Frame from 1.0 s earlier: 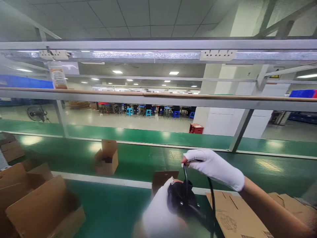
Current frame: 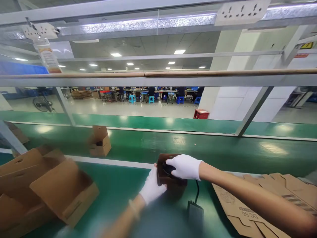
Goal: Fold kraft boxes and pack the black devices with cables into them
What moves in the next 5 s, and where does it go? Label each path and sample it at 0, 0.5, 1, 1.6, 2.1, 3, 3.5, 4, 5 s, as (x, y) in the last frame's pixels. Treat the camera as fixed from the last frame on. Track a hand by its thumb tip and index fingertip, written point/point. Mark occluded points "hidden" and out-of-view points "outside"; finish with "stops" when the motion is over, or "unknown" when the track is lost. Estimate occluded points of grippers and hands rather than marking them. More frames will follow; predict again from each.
open kraft box: (172, 180) (177, 182) (178, 175) (178, 175) (178, 175) (179, 173) (181, 175) (158, 146) (158, 146)
black device with cable: (169, 171) (182, 187) (179, 190) (185, 190) (177, 178) (175, 176) (174, 177) (158, 146) (158, 146)
flat kraft box blank: (245, 212) (245, 212) (245, 212) (245, 212) (245, 212) (245, 212) (245, 212) (245, 212) (253, 216)
left hand: (165, 186)/(157, 164) (166, 186)/(159, 167) (177, 195)/(176, 171) (182, 197)/(181, 187) (183, 196)/(181, 186) (172, 194)/(168, 165) (174, 191)/(171, 165) (154, 153)/(146, 146) (221, 189)/(217, 183)
right hand: (173, 172)/(170, 169) (169, 186)/(169, 182) (205, 207)/(203, 204) (220, 202)/(209, 203) (188, 181)/(181, 172) (193, 192)/(180, 176) (179, 177)/(172, 174) (254, 180)/(259, 184) (264, 204)/(257, 186)

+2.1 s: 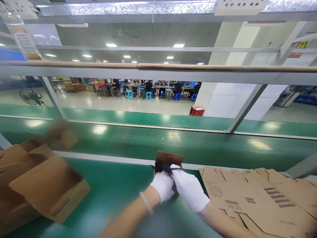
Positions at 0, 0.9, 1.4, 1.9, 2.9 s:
open kraft box: (167, 169) (171, 169) (173, 170) (152, 142) (152, 142)
black device with cable: (169, 173) (168, 171) (167, 172) (152, 142) (152, 142)
flat kraft box blank: (235, 198) (235, 198) (235, 198) (235, 198) (238, 208)
left hand: (174, 190)/(173, 181) (164, 188)/(161, 160) (166, 185)/(164, 160) (148, 148)/(140, 142) (210, 184)/(207, 178)
right hand: (179, 176)/(173, 167) (183, 186)/(172, 171) (171, 172)/(165, 169) (241, 174)/(245, 178) (248, 198)/(243, 181)

